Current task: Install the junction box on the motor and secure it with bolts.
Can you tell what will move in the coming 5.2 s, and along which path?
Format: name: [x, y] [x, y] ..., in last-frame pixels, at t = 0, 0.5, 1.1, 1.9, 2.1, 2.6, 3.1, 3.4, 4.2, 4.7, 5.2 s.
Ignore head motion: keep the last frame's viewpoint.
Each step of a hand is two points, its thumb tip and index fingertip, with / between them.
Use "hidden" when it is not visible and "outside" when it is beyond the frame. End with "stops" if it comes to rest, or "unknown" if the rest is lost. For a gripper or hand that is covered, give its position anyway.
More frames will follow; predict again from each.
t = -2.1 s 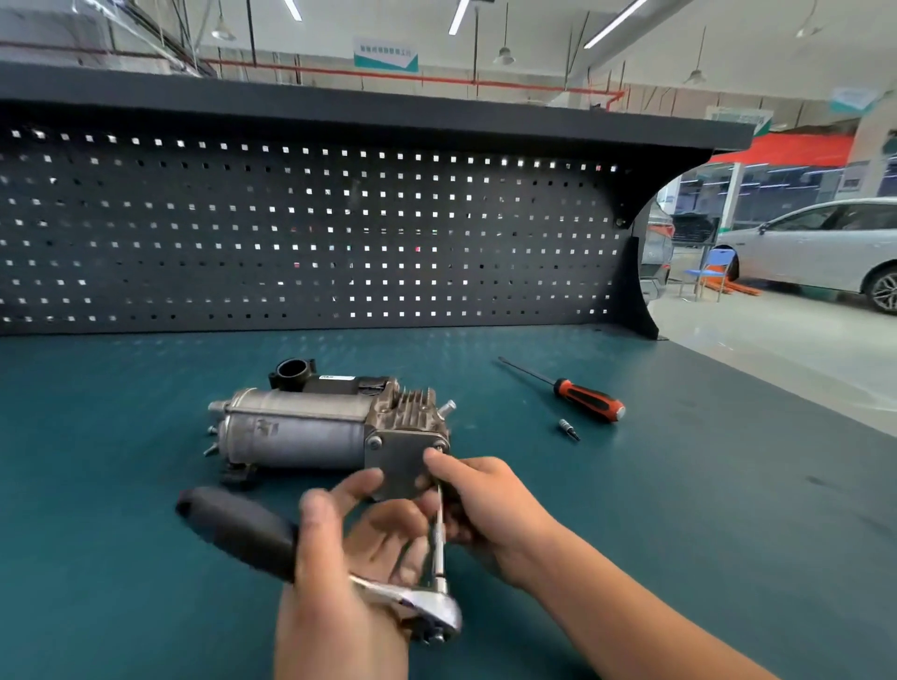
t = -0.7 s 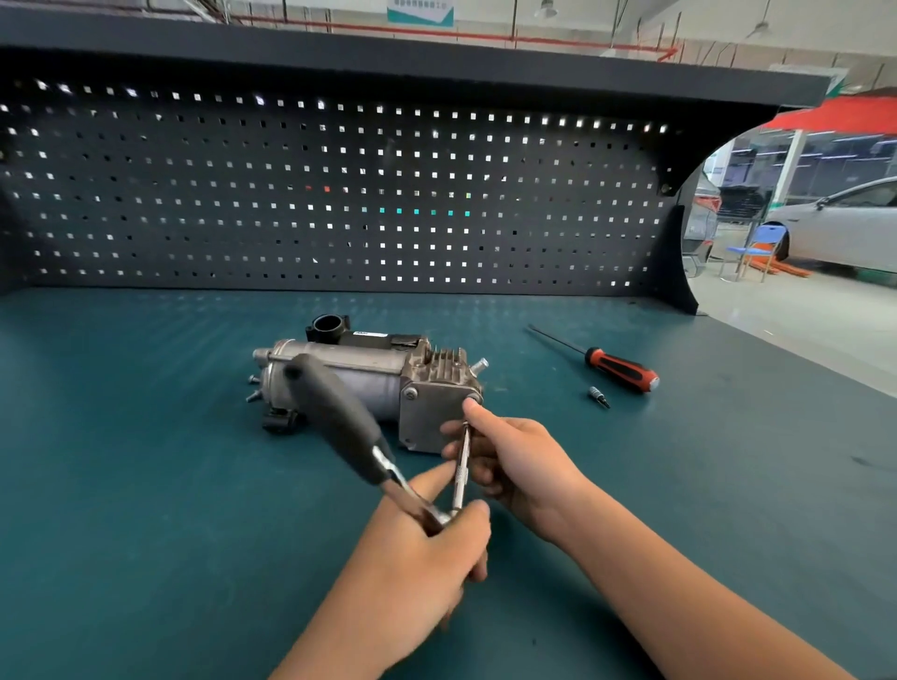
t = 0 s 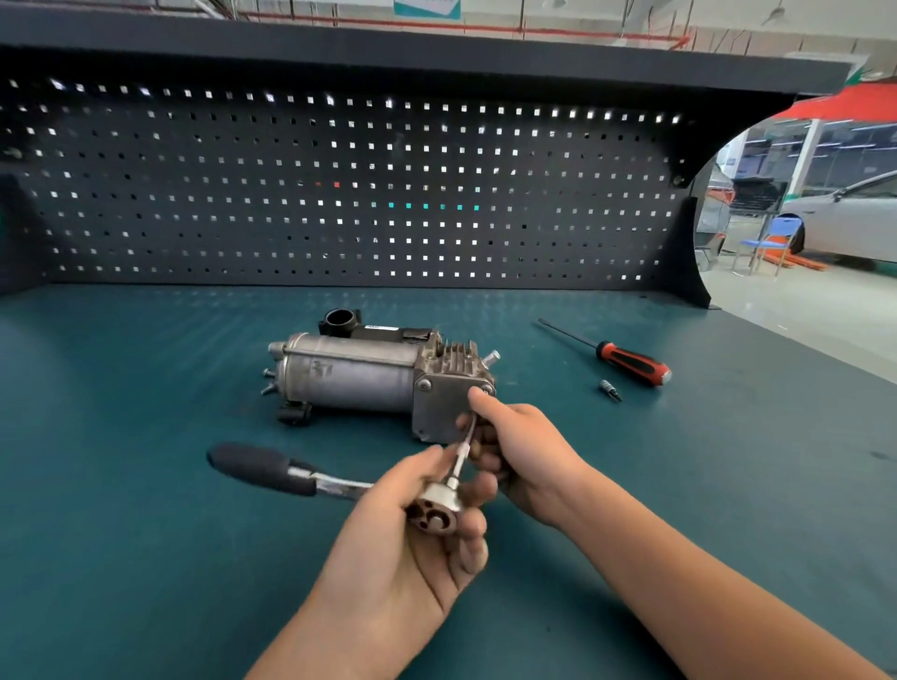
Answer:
ratchet wrench with black handle and extension bit: [336, 487] [505, 502] [349, 484] [415, 441] [344, 488] [337, 444] [335, 492] [280, 480] [365, 540] [235, 462] [284, 455]
left hand: [461, 451]/[499, 446] [477, 475]/[488, 485] [472, 477]/[480, 414] [468, 473]/[484, 404] [461, 454]/[464, 432] [451, 474]/[477, 443] [301, 474]/[338, 490] [324, 496]/[366, 490] [356, 486]/[399, 407] [353, 488]/[382, 440] [336, 454]/[373, 390]
right hand: [463, 390]/[455, 431] [465, 395]/[466, 437] [467, 390]/[467, 423] [479, 399]/[465, 431] [503, 400]/[513, 342] [465, 442]/[473, 347] [424, 438]/[452, 346] [421, 421]/[451, 346] [420, 419]/[452, 343] [415, 420]/[451, 345] [411, 430]/[454, 344]

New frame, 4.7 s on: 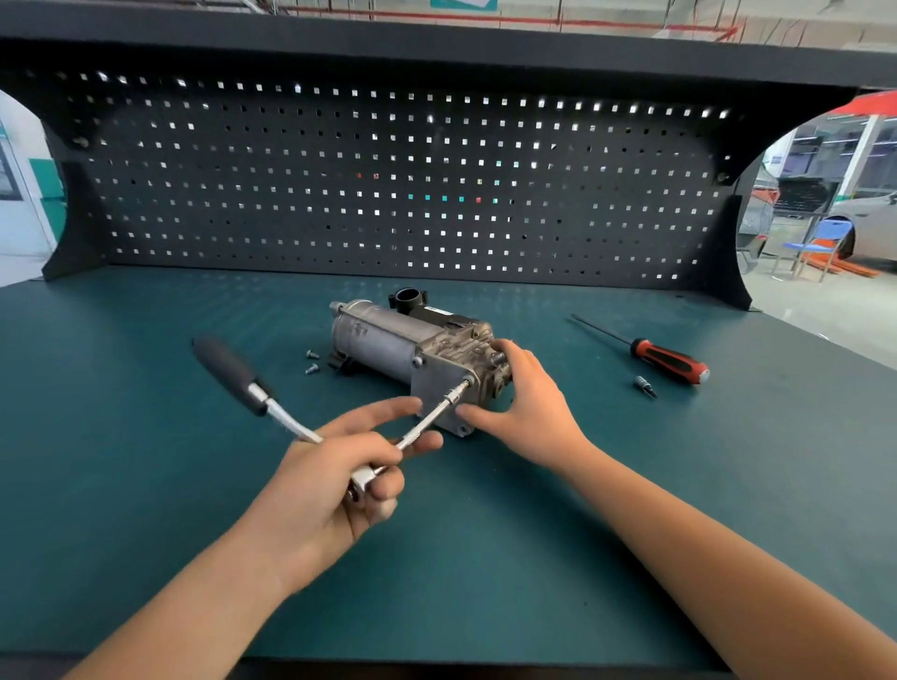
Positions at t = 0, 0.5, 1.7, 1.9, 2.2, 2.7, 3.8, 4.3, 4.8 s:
ratchet wrench with black handle and extension bit: [297, 428] [340, 425] [291, 429] [378, 446] [384, 533] [295, 424] [380, 496] [292, 423] [362, 507]
left hand: [402, 459]/[431, 416] [385, 428]/[423, 368] [405, 418]/[424, 373] [398, 463]/[462, 443] [377, 474]/[454, 403] [399, 450]/[430, 411] [377, 471]/[466, 401] [394, 426]/[419, 395] [363, 495]/[436, 439]

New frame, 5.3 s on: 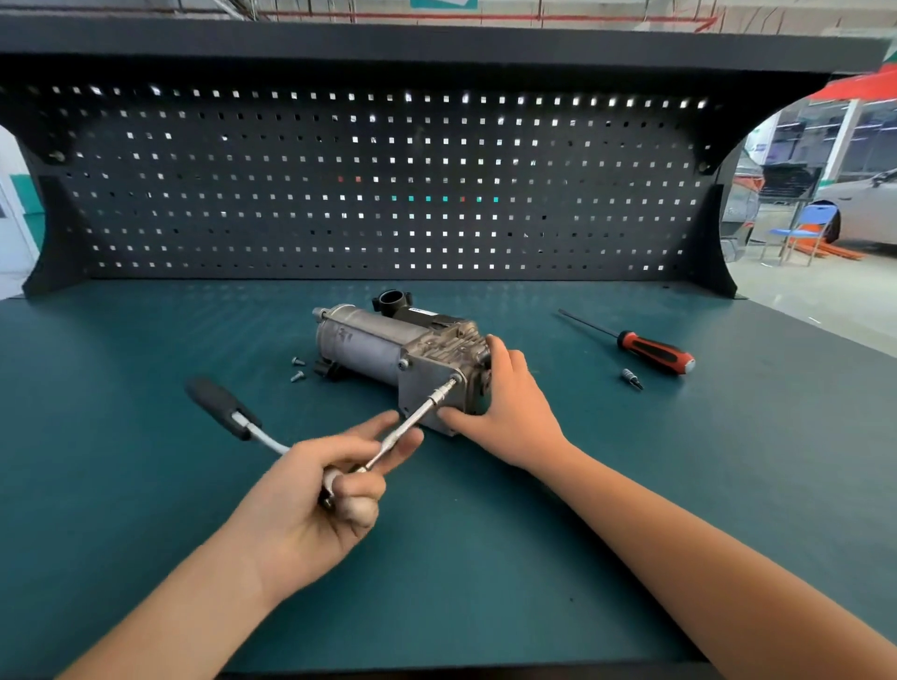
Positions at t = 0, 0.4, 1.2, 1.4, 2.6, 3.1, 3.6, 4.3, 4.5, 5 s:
ratchet wrench with black handle and extension bit: [275, 446] [376, 526] [286, 410] [394, 498] [306, 415] [308, 402] [308, 412] [227, 423] stops
left hand: [392, 453]/[410, 419] [296, 553]/[397, 462] [382, 452]/[422, 423] [372, 461]/[415, 434] [402, 443]/[396, 397] [374, 460]/[429, 441] [388, 460]/[434, 439] [326, 451]/[357, 417] stops
right hand: [435, 411]/[482, 331] [463, 370]/[489, 325] [421, 379]/[421, 419] [415, 374]/[415, 418] [420, 382]/[420, 406] [428, 377]/[428, 421] [445, 372]/[419, 401] [457, 377]/[423, 395] stops

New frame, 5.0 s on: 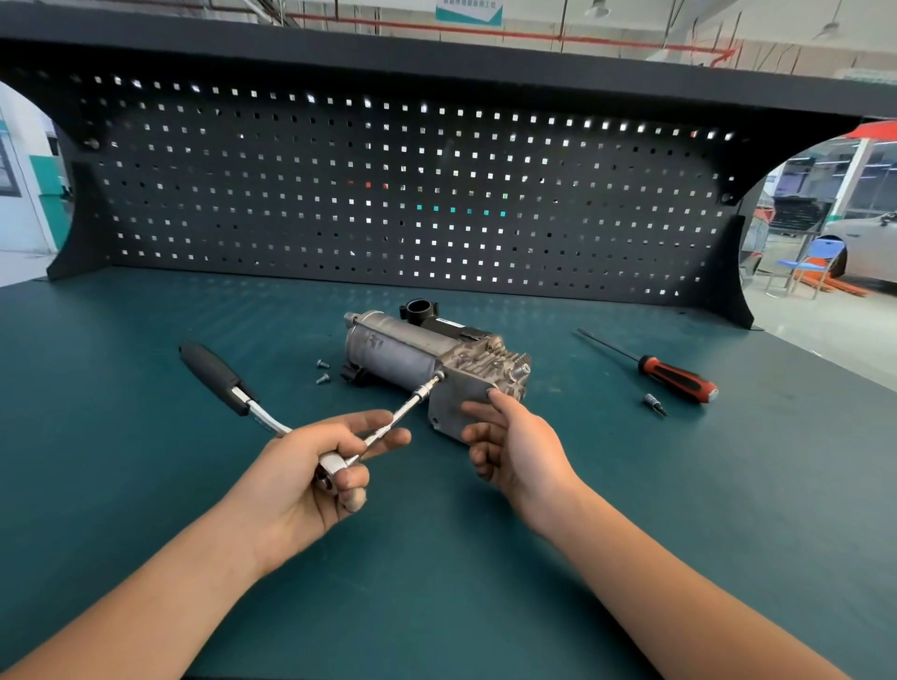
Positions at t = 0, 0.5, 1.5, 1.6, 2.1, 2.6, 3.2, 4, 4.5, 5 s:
ratchet wrench with black handle and extension bit: [271, 422] [376, 508] [357, 491] [325, 427] [356, 449] [263, 421] [348, 485] [372, 463] [342, 406] [277, 426]
left hand: [362, 453]/[392, 425] [336, 491]/[383, 436] [363, 435]/[387, 403] [370, 427]/[382, 410] [350, 431]/[387, 401] [371, 424]/[378, 422] [359, 440]/[384, 402] [377, 440]/[407, 398] [362, 432]/[409, 390] [370, 416]/[382, 421]
right hand: [484, 393]/[454, 410] [397, 376]/[393, 401] [402, 373]/[398, 400] [402, 376]/[399, 401] [405, 369]/[402, 409] [404, 375]/[409, 399] [406, 373]/[412, 405] [403, 377]/[401, 403] [411, 374]/[409, 408] [406, 373]/[410, 396]

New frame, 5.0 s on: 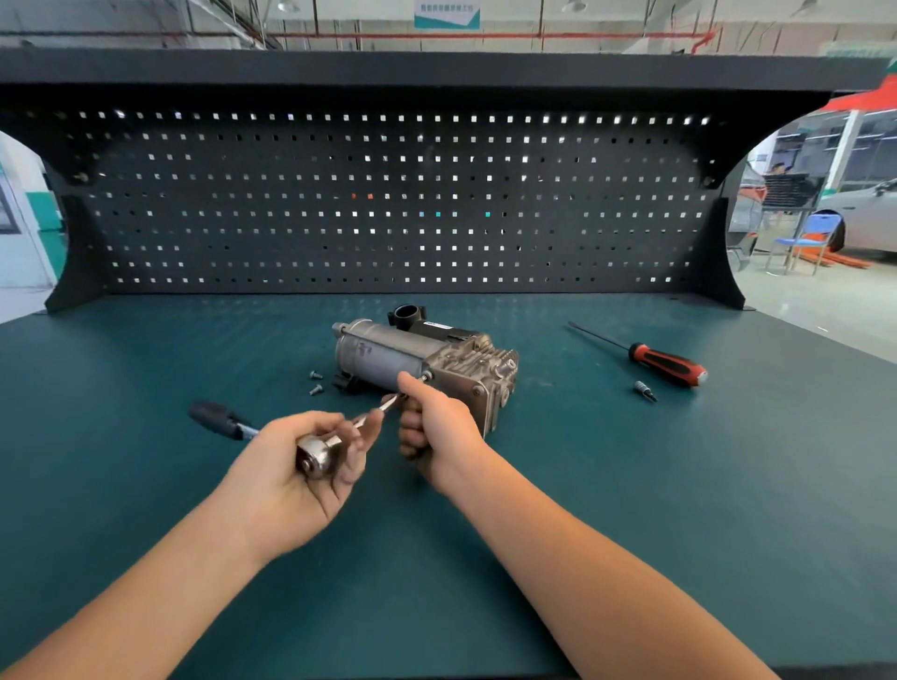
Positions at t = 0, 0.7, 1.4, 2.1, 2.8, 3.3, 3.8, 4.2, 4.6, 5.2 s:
ratchet wrench with black handle and extension bit: [264, 437] [338, 442] [370, 503] [376, 508] [359, 469] [269, 448] [378, 477] [271, 426] [282, 395] [283, 389]
left hand: [355, 422]/[365, 426] [368, 443]/[382, 396] [362, 449]/[400, 383] [354, 447]/[404, 376] [340, 448]/[391, 394] [347, 419]/[362, 424] [362, 440]/[401, 425] [376, 433]/[394, 394] [356, 451]/[384, 453] [365, 458]/[382, 457]

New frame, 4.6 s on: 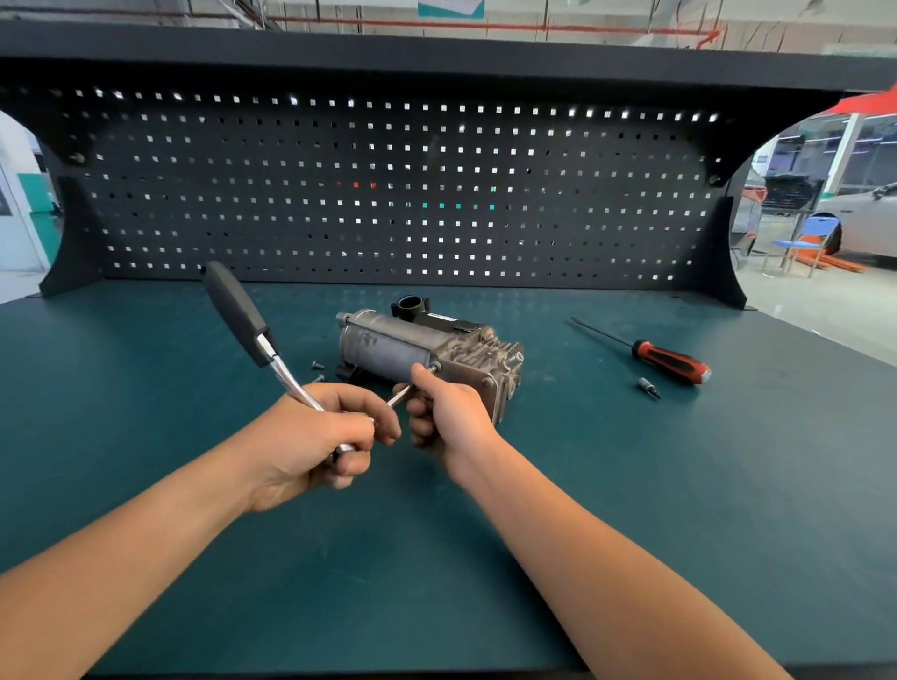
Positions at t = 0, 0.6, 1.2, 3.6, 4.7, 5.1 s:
ratchet wrench with black handle and extension bit: [290, 383] [291, 375] [312, 432] [148, 476] stops
left hand: [363, 442]/[393, 444] [373, 448]/[392, 448] [402, 489]/[451, 426] [188, 463]/[219, 410] [508, 426]/[431, 359] [493, 421]/[432, 347]
right hand: [407, 369]/[395, 391] [405, 366]/[392, 389] [453, 392]/[440, 396] [564, 374]/[558, 378] [350, 374]/[365, 304] [352, 366]/[366, 311]

